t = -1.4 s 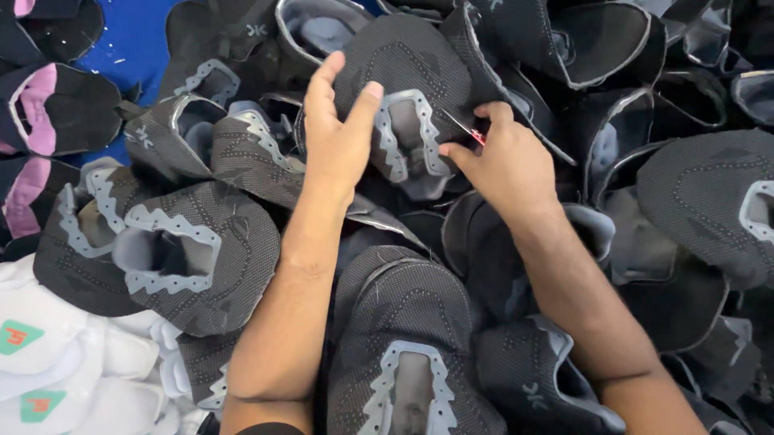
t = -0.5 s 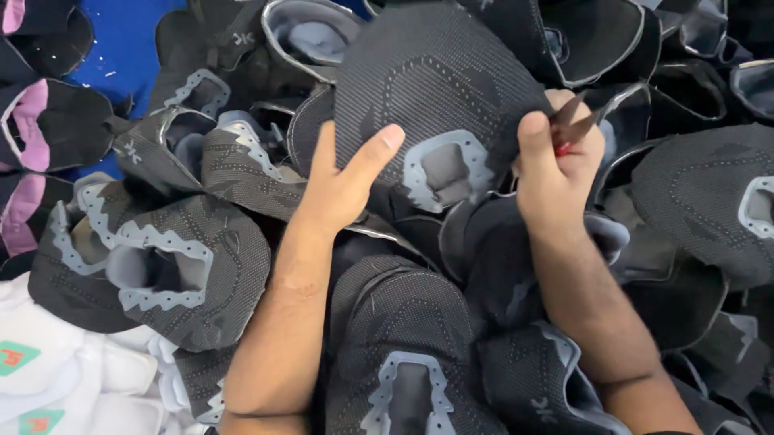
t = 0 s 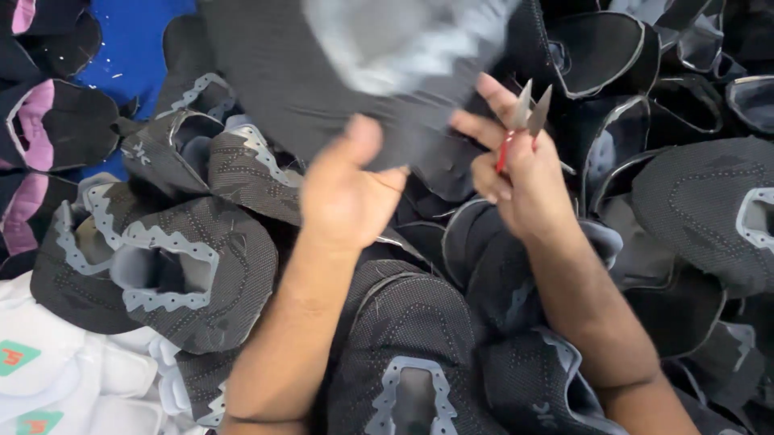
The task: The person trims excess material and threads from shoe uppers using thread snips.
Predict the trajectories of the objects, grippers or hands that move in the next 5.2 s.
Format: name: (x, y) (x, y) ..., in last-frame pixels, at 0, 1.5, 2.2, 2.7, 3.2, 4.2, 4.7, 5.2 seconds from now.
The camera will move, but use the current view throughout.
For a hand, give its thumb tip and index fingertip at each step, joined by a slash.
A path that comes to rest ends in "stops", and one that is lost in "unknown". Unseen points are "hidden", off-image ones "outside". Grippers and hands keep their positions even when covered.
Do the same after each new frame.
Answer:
black knit shoe upper with grey trim: (363, 66) (387, 74) (404, 94) (413, 84) (414, 83) (472, 92) (390, 83) (408, 89)
red-handled thread snips: (518, 130) (475, 123) (477, 123) (468, 134) (471, 125) (537, 157) (546, 165) (478, 204)
left hand: (357, 126)/(375, 76) (356, 108)/(364, 83) (388, 116)/(394, 98) (400, 122)/(405, 112) (393, 120)/(391, 98) (450, 160)/(454, 137) (316, 94)/(338, 58) (352, 101)/(372, 75)
right hand: (525, 135)/(496, 94) (464, 134)/(474, 135) (472, 129)/(484, 133) (451, 148)/(469, 143) (477, 136)/(481, 137) (484, 147)/(508, 159) (499, 156)/(503, 165) (435, 186)/(439, 184)

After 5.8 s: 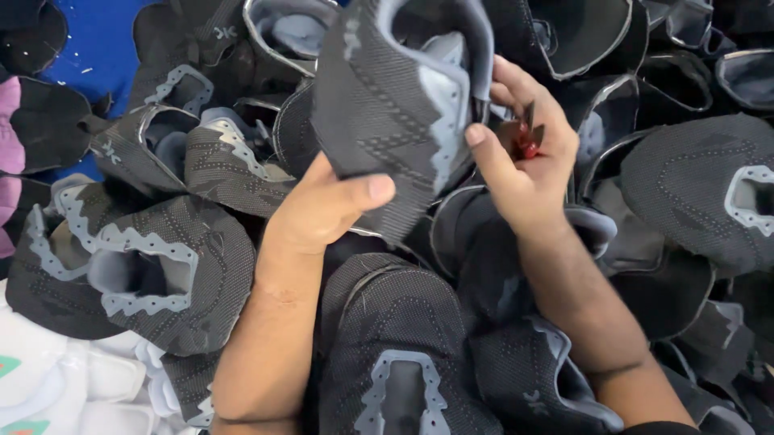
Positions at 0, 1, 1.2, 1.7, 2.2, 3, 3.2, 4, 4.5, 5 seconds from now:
black knit shoe upper with grey trim: (405, 109) (381, 104) (373, 105) (360, 99) (374, 111) (370, 108) (364, 104) (383, 111) (355, 99) (367, 109)
red-handled thread snips: (526, 137) (481, 117) (501, 102) (486, 110) (482, 119) (489, 114) (482, 117) (485, 117) (472, 120) (480, 123)
left hand: (377, 172)/(400, 124) (375, 156)/(384, 72) (362, 148)/(376, 88) (348, 144)/(364, 115) (333, 135)/(372, 80) (333, 137)/(367, 114) (332, 135)/(363, 114) (352, 147)/(376, 112) (311, 127)/(344, 98) (325, 134)/(361, 110)
right hand: (473, 128)/(499, 60) (460, 123)/(482, 114) (497, 112)/(501, 129) (459, 115)/(488, 104) (457, 130)/(482, 127) (463, 126)/(489, 119) (454, 127)/(485, 115) (460, 131)/(485, 126) (449, 133)/(475, 125) (463, 131)/(482, 130)

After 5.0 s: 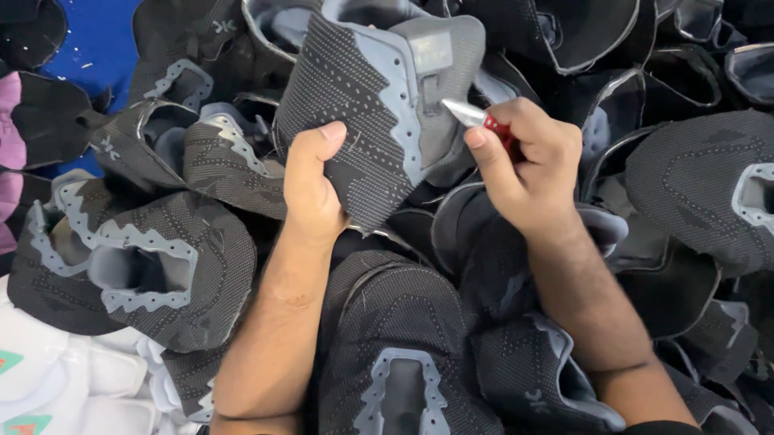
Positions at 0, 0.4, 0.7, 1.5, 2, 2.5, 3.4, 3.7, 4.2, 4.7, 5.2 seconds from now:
black knit shoe upper with grey trim: (373, 106) (387, 110) (371, 104) (376, 107) (364, 97) (394, 105) (482, 107) (456, 125) (403, 126) (435, 109) (442, 106)
red-handled thread snips: (486, 122) (477, 127) (504, 116) (473, 128) (504, 94) (559, 105) hidden hidden (573, 56) (521, 150) (523, 126)
left hand: (330, 132)/(366, 108) (343, 136)/(371, 111) (321, 126)/(357, 96) (337, 135)/(369, 113) (328, 131)/(354, 100) (364, 145)/(380, 115) (375, 108)/(298, 44) (377, 176)/(395, 94) (299, 99)/(407, 64) (395, 135)/(411, 74) (413, 137)/(414, 124)
right hand: (469, 130)/(489, 129) (453, 144)/(480, 134) (482, 130)/(501, 127) (458, 142)/(479, 134) (483, 108)/(502, 109) (526, 95)/(519, 100) (553, 76)/(525, 56) (519, 102)/(505, 82) (563, 81)/(534, 81) (512, 141)/(476, 141) (482, 127)/(495, 157)

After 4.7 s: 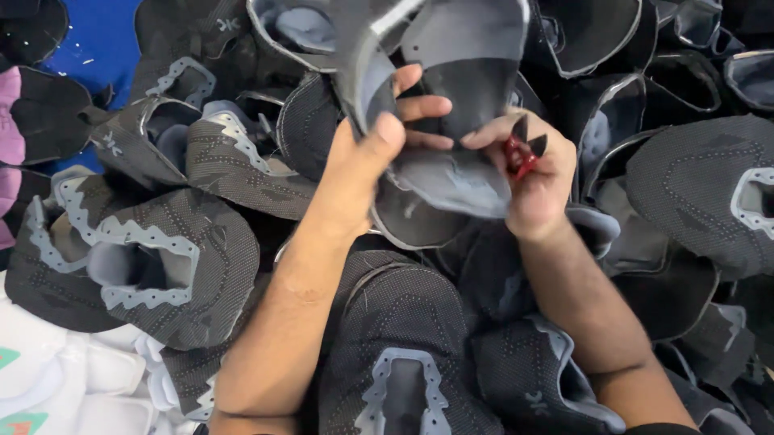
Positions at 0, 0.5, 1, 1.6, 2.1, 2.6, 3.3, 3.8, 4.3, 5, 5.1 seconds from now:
black knit shoe upper with grey trim: (438, 109) (444, 106) (385, 98) (422, 104) (426, 103) (407, 107) (403, 107) (410, 98) (420, 109) (398, 106) (406, 110)
red-handled thread snips: (522, 151) (524, 127) (473, 125) (462, 134) (464, 135) (499, 113) (467, 123) (468, 134) (492, 119) (508, 124) (450, 142)
left hand: (398, 134)/(414, 74) (415, 137)/(415, 124) (365, 106)/(356, 70) (377, 113)/(389, 95) (393, 137)/(405, 129) (371, 113)/(373, 86) (363, 100)/(371, 75) (376, 143)/(367, 124) (391, 122)/(397, 107) (359, 96)/(362, 69) (363, 97)/(367, 71)
right hand: (514, 142)/(478, 142) (484, 128)/(495, 158) (460, 134)/(471, 125) (435, 153)/(466, 129) (439, 153)/(469, 137) (503, 129)/(490, 136) (468, 141)/(472, 157) (439, 150)/(469, 132) (489, 135)/(491, 149) (501, 139)/(507, 142) (441, 156)/(453, 155)

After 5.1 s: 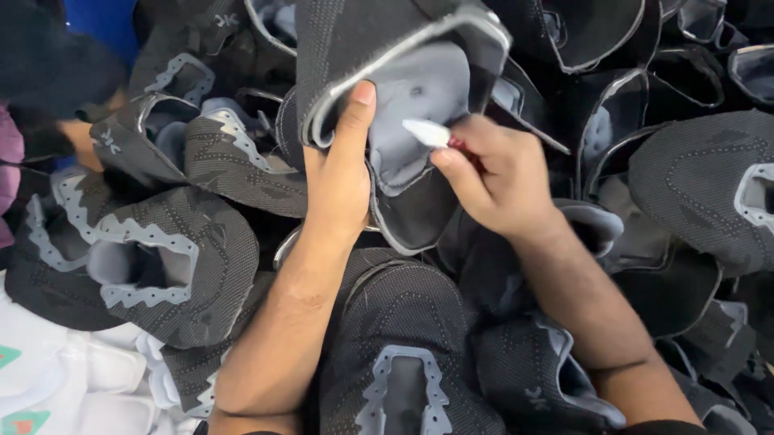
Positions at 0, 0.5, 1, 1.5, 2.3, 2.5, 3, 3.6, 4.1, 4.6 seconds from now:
black knit shoe upper with grey trim: (403, 106) (366, 82) (326, 75) (339, 84) (338, 84) (333, 78) (351, 81) (351, 82) (432, 104) (568, 94)
red-handled thread snips: (447, 139) (462, 185) (522, 141) (454, 120) (470, 117) (440, 129) (438, 136) (523, 121) (501, 131) hidden
left hand: (359, 94)/(363, 67) (395, 127)/(385, 89) (353, 103)/(335, 68) (348, 80)/(333, 61) (348, 89)/(326, 57) (332, 88)/(316, 59) (353, 99)/(346, 69) (350, 97)/(329, 65) (370, 109)/(405, 71) (437, 201)/(472, 172)
right hand: (439, 153)/(451, 152) (455, 141)/(435, 113) (489, 119)/(465, 111) (430, 136)/(460, 114) (452, 133)/(474, 125) (417, 146)/(449, 132) (418, 156)/(448, 143) (487, 127)/(499, 111) (454, 126)/(458, 92) (541, 103)/(554, 90)

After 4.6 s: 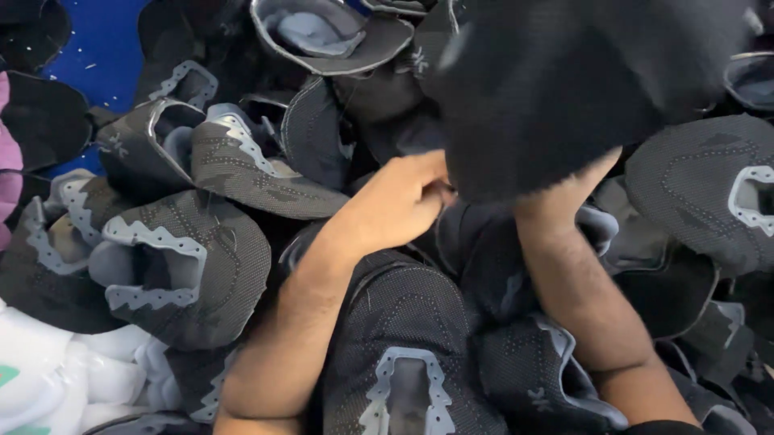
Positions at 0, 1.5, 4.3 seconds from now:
black knit shoe upper with grey trim: (568, 97) (393, 104) (437, 41)
left hand: (440, 202)/(474, 174) (284, 91)/(372, 70) (436, 107)/(429, 88)
right hand: (542, 105)/(555, 93) (461, 181)/(425, 160) (506, 84)/(499, 76)

